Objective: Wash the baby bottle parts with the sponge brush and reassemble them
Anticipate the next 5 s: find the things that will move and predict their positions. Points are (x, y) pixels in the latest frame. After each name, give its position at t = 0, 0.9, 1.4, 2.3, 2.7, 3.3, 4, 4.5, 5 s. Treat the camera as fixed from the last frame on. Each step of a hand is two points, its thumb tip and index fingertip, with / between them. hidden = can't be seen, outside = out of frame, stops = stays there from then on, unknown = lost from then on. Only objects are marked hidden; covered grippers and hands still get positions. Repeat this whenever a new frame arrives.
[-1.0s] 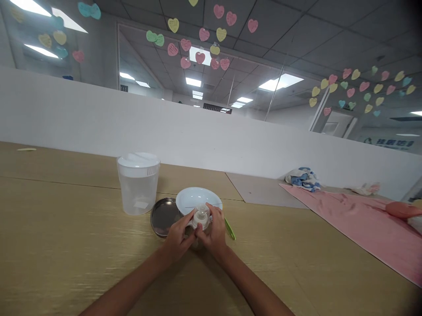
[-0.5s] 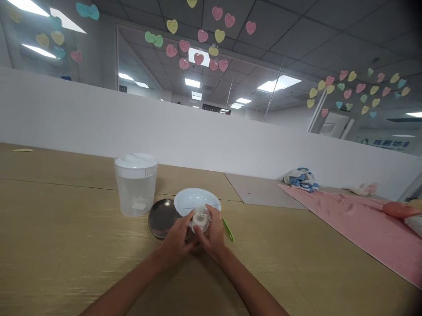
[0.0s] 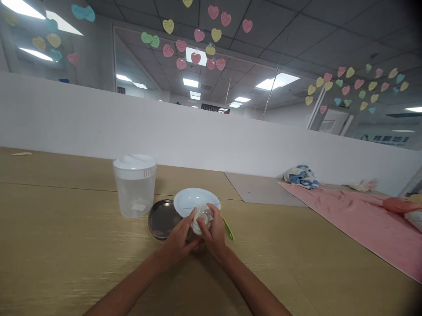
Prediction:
clear dome bottle cap: (204, 215) (214, 202) hidden hidden hidden hidden (191, 206) stops
white screw collar ring: (200, 225) (200, 225) (200, 225) (200, 222) (200, 224) (200, 221) (227, 201) (234, 201) (224, 204)
clear silicone nipple: hidden (201, 217) (201, 217) (201, 216) (201, 217) (202, 213) (230, 200) (240, 202) (225, 203)
bottle straw with white weight and clear disc: hidden hidden hidden hidden hidden hidden (211, 212) (217, 206) (210, 209)
right hand: (199, 219)/(206, 206) (212, 207)/(221, 196) (209, 213)/(208, 203) (194, 222)/(199, 215) (202, 222)/(198, 212) (197, 224)/(203, 205) (220, 201)/(232, 196) (227, 197)/(242, 199) (217, 202)/(228, 200)

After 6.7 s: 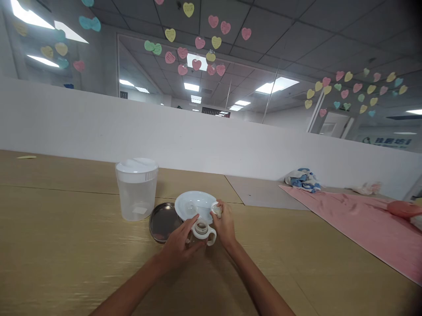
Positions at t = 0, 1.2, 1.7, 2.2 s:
white screw collar ring: (216, 209) (203, 217) stops
clear plastic pitcher with white lid: (138, 189) (138, 189) (146, 185) (153, 182)
left hand: (203, 242)/(201, 215) (176, 214)/(162, 197) unknown
right hand: (215, 212)/(215, 204) (210, 213)/(206, 217) stops

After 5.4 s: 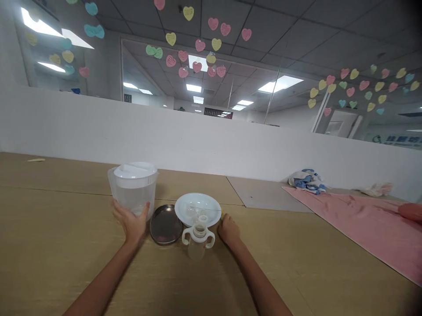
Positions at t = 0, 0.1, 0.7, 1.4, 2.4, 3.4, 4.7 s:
bottle straw with white weight and clear disc: hidden hidden hidden hidden (196, 196) (194, 190) (155, 227)
yellow sponge brush with green handle: (224, 216) (223, 216) (222, 216) (231, 214) (214, 198) (207, 204) (214, 200)
right hand: (223, 225)/(224, 220) (223, 226)/(223, 221) (223, 228)/(222, 223) (232, 227)/(231, 217) (224, 219)/(216, 208) (223, 221)/(215, 210) (227, 217)/(221, 208)

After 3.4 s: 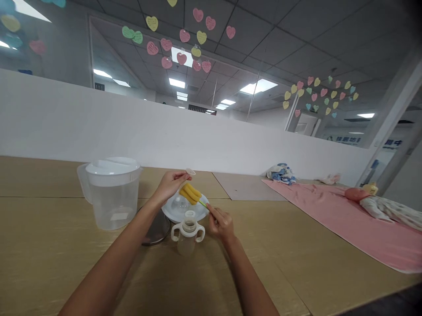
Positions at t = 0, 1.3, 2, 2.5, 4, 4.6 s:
clear dome bottle cap: hidden hidden (189, 181) (183, 181) (155, 212) (155, 212)
bottle straw with white weight and clear disc: (186, 183) (144, 225) (144, 225) (144, 225) hidden hidden
yellow sponge brush with green handle: (197, 198) (204, 194) (204, 196) (201, 194) (207, 192) (200, 201)
left hand: (190, 175)/(192, 177) (187, 207)/(188, 199) (191, 182)/(194, 174) (187, 184)/(185, 173) (188, 202)/(190, 202) (183, 195)/(186, 194)

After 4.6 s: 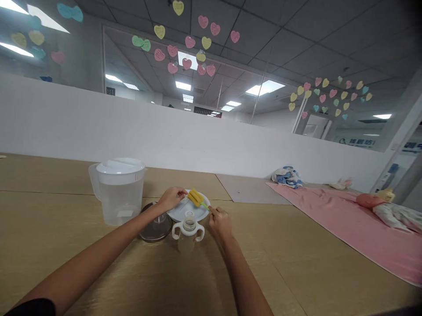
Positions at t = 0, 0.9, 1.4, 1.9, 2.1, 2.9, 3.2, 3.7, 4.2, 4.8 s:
baby bottle with white handles: (187, 237) (187, 237) (187, 237) (187, 237) (187, 237) (187, 237) (187, 237) (187, 237) (194, 239) (170, 193)
white screw collar ring: (189, 214) (189, 214) (189, 214) (189, 214) (185, 211) (166, 196) (159, 220) (156, 228) stops
clear silicone nipple: (185, 194) (156, 219) (156, 226) (156, 232) (156, 232) (156, 232) hidden hidden hidden hidden
yellow sponge brush with green handle: (200, 202) (202, 196) (204, 195) (204, 196) (205, 195) (197, 200) (195, 203) (196, 200) (206, 194) (198, 198)
left hand: (184, 195)/(188, 195) (158, 218)/(157, 218) (180, 217)/(180, 220) (187, 210)/(186, 212) (189, 217)/(188, 217) (165, 204)/(166, 203) (155, 225)/(157, 213) (160, 230)/(166, 215) (201, 244)/(197, 227) (179, 199)/(179, 182)

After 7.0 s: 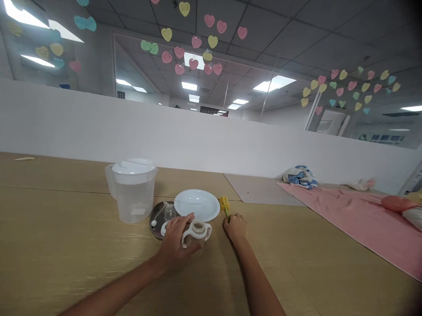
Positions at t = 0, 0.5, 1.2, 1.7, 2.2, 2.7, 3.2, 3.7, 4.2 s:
bottle straw with white weight and clear disc: (158, 215) (160, 208) (161, 202) (185, 190) (188, 183) (189, 187) (192, 188) stops
yellow sponge brush with green handle: (226, 209) (223, 210) (217, 213) stops
thin wire straw brush: (196, 203) (198, 203) (201, 203) (209, 162) (204, 165) (203, 169) (201, 172) (202, 174) (198, 181)
left hand: (199, 240)/(194, 216) (161, 213)/(163, 217) (159, 209)/(164, 209) (185, 194)/(187, 194) (191, 188)/(191, 189) (197, 190)/(196, 188) (200, 191)/(200, 190) (200, 189)/(199, 189) (200, 192)/(202, 191)
right hand: (228, 218)/(229, 221) (208, 198)/(204, 197) (197, 197)/(191, 197) (210, 170)/(209, 159) (203, 171)/(198, 169) (204, 176)/(197, 174) (201, 181)/(196, 181) (199, 183)/(197, 183) (198, 170)/(194, 178)

